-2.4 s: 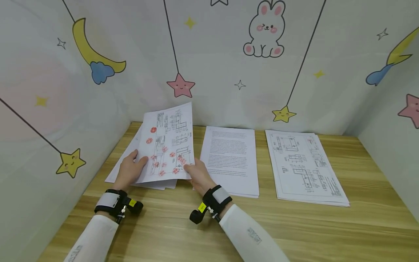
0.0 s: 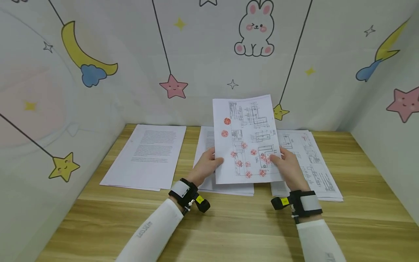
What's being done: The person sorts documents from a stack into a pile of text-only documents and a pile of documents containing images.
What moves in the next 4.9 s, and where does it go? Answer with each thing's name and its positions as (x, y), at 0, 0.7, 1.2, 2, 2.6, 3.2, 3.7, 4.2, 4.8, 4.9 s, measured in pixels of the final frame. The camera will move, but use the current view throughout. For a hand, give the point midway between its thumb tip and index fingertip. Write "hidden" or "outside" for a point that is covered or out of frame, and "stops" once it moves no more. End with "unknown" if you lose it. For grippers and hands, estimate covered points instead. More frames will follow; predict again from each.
drawing sheet with red stamps: (247, 140) (278, 146) (288, 149) (295, 158) (295, 161) stops
left hand: (220, 152) (249, 163) (258, 171) (268, 176) (270, 184) (265, 178) (253, 164) (225, 152) (186, 146) (181, 147)
right hand: (267, 149) (300, 156) (310, 158) (322, 165) (320, 168) (317, 169) (303, 160) (276, 152) (232, 151) (224, 152)

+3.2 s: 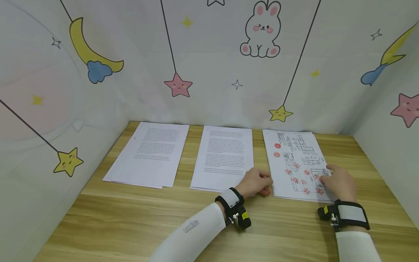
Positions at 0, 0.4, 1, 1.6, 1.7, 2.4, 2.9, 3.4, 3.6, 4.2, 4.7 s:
left hand: (268, 179) (256, 164) (228, 152) (189, 145) (185, 145) (156, 150) (143, 156) (136, 159) (136, 160) (140, 161) (139, 161)
right hand: (320, 171) (305, 162) (279, 154) (235, 151) (227, 152) (199, 152) (185, 157) (176, 158) (175, 159) (175, 157) (182, 156)

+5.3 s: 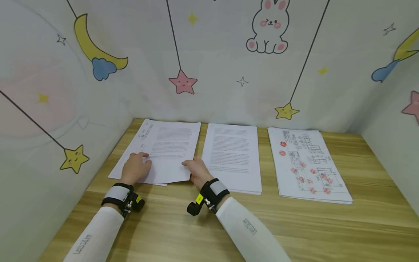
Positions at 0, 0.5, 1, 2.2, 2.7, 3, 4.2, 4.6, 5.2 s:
text sheet with blank bottom: (170, 150) (169, 144) (174, 139) (220, 140) (229, 147) (231, 152) (231, 156) stops
left hand: (146, 158) (145, 152) (146, 147) (191, 147) (201, 152) (203, 154) (200, 163) (198, 158) (175, 147)
right hand: (180, 158) (181, 159) (190, 155) (241, 155) (250, 160) (250, 163) (251, 170) (252, 166) (231, 157)

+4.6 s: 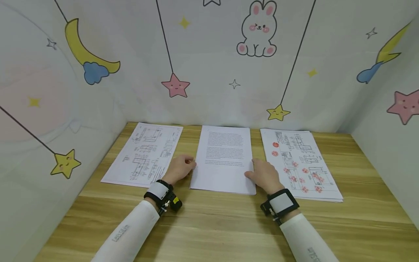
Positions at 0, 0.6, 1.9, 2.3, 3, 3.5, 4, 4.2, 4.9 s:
black-and-white drawing sheet: (145, 153) (145, 153) (145, 153) (145, 153) (145, 153) (137, 154) (138, 155) (140, 153) (145, 146)
left hand: (192, 160) (169, 150) (128, 158) (132, 162) (130, 163) (132, 163) (133, 162) (135, 161) (137, 156)
right hand: (245, 166) (225, 158) (173, 163) (168, 165) (167, 164) (168, 161) (174, 161) (170, 162) (173, 164)

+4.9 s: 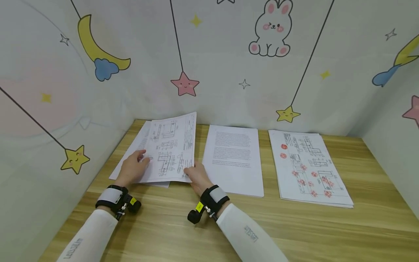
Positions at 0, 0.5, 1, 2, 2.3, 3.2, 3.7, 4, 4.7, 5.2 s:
black-and-white drawing sheet: (168, 148) (169, 147) (175, 144) (215, 138) (231, 139) (276, 147) (300, 152) (308, 156) (311, 164) (311, 163)
left hand: (145, 154) (139, 151) (146, 150) (188, 152) (204, 152) (247, 164) (267, 175) (273, 174) (279, 182) (274, 179)
right hand: (181, 162) (185, 162) (192, 159) (232, 158) (249, 159) (294, 165) (318, 172) (326, 174) (334, 176) (334, 178)

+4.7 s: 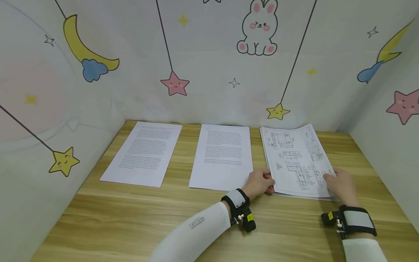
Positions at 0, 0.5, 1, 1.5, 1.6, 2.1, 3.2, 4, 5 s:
left hand: (270, 179) (265, 176) (255, 164) (215, 153) (207, 152) (176, 149) (125, 157) (128, 158) (133, 159)
right hand: (323, 171) (323, 174) (305, 163) (278, 159) (272, 158) (244, 151) (183, 154) (170, 160) (172, 158)

